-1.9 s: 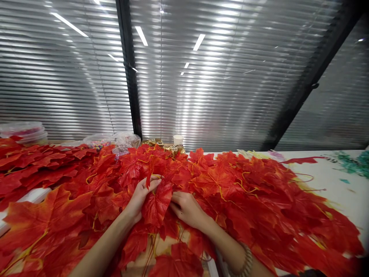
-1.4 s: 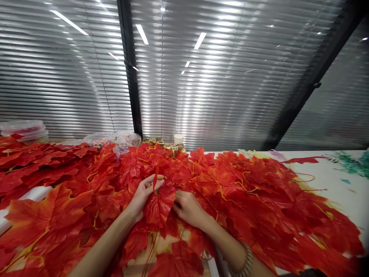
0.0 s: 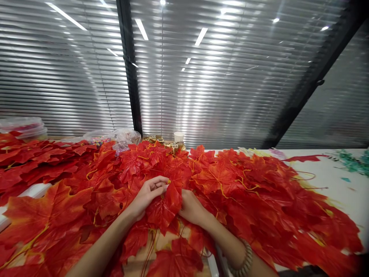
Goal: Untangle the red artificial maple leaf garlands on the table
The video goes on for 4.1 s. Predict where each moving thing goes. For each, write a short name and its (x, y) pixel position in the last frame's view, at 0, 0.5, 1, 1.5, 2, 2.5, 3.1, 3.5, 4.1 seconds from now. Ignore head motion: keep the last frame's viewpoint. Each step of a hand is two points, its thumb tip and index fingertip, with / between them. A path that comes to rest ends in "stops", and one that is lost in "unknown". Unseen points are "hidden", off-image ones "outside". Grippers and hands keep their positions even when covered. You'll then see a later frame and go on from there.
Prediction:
red artificial maple leaf garland: (167, 200) (171, 200) (171, 200) (169, 199) (160, 194) (159, 197) stops
left hand: (169, 186)/(170, 183) (172, 188)/(173, 185) (173, 189)/(174, 186) (170, 185)/(170, 182) (163, 178)/(163, 174) (158, 173)/(159, 172) (158, 172)/(157, 177) stops
right hand: (174, 202)/(173, 206) (173, 202)/(169, 204) (172, 203)/(170, 202) (174, 202)/(172, 205) (174, 195)/(169, 197) (174, 192)/(168, 190) (173, 193)/(167, 192) (172, 193)/(167, 193) (171, 195)/(166, 195)

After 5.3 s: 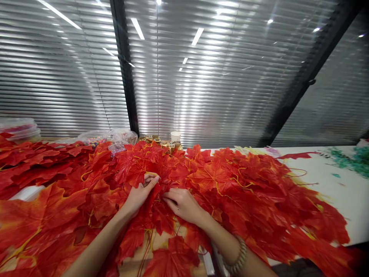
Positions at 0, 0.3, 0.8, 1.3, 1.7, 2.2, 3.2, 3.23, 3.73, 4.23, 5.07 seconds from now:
red artificial maple leaf garland: (156, 199) (157, 199) (158, 199) (159, 200) (162, 205) (161, 203) (157, 200) (157, 200) (159, 200) stops
left hand: (158, 177)/(158, 180) (160, 179)/(159, 181) (162, 181)/(160, 183) (165, 182)/(164, 186) (169, 189)/(170, 195) (168, 186)/(169, 191) (161, 181)/(162, 183) (161, 181)/(162, 183) (163, 181)/(163, 184) (164, 182)/(162, 188) (165, 183)/(165, 187)
right hand: (165, 200)/(162, 201) (166, 200)/(162, 200) (167, 199)/(164, 203) (167, 201)/(166, 205) (171, 203)/(168, 206) (169, 201)/(168, 206) (167, 198)/(162, 200) (167, 198)/(162, 200) (167, 198)/(163, 201) (168, 199)/(164, 202) (167, 200)/(168, 206)

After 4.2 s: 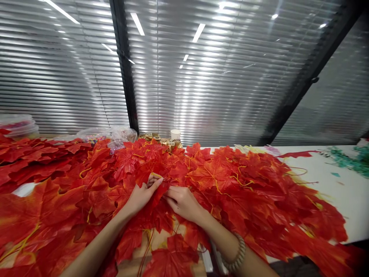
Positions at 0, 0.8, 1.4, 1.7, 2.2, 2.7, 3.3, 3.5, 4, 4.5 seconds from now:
left hand: (163, 180)/(161, 185) (164, 181)/(164, 185) (167, 184)/(168, 189) stops

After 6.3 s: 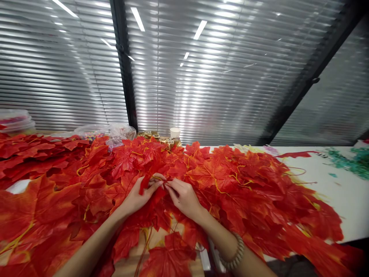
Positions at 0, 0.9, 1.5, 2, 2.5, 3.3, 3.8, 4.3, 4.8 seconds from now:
left hand: (162, 181)/(164, 182) (162, 183)/(159, 187) (162, 181)/(158, 181) (162, 179)/(156, 186) (156, 175)/(156, 175) (163, 180)/(164, 178) (165, 182)/(167, 180) (166, 193)/(166, 192) (165, 187)/(167, 185)
right hand: (168, 188)/(163, 187) (169, 186)/(164, 189) (167, 189)/(163, 191) (167, 189)/(163, 190) (167, 190)/(161, 190) (167, 192)/(166, 200) (169, 190)/(164, 195) (167, 191)/(159, 188) (169, 191)/(158, 182)

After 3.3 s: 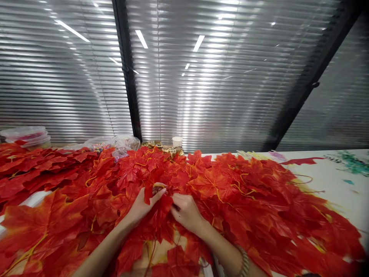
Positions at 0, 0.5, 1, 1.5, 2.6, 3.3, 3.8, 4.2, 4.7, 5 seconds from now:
red artificial maple leaf garland: (161, 204) (162, 206) (158, 208) (158, 207) (154, 206) (155, 201) (157, 206) (157, 205) (155, 208) (156, 210)
left hand: (165, 190)/(167, 188) (167, 192)/(169, 190) (169, 203)/(168, 202) (168, 197)/(169, 195) (161, 189)/(158, 188) (156, 184)/(154, 181) (162, 192)/(160, 190) (160, 190)/(158, 189) (160, 186)/(158, 189) (163, 190)/(161, 195)
right hand: (170, 202)/(169, 211) (172, 200)/(167, 205) (169, 201)/(162, 198) (171, 201)/(161, 192) (168, 197)/(168, 206) (171, 197)/(170, 205) (167, 200)/(161, 202) (173, 190)/(171, 196) (172, 192)/(171, 196) (165, 201)/(161, 200)

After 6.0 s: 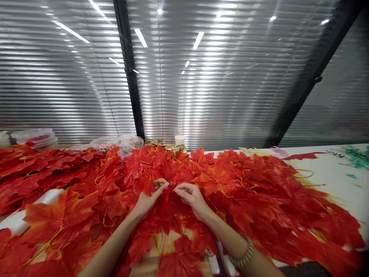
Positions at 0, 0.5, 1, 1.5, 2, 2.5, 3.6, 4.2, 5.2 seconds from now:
left hand: (167, 184)/(167, 185) (169, 184)/(170, 186) (169, 183)/(168, 185) (169, 183)/(169, 185) (169, 184)/(170, 186) (171, 185)/(171, 188) (172, 187)/(173, 190) (172, 188)/(174, 191) (174, 190)/(177, 194)
right hand: (175, 189)/(175, 192) (175, 189)/(174, 192) (174, 190)/(173, 193) (174, 190)/(173, 193) (172, 191)/(172, 195) (170, 195)/(170, 198) (169, 199)/(169, 201) (170, 199)/(170, 203) (171, 203)/(172, 208)

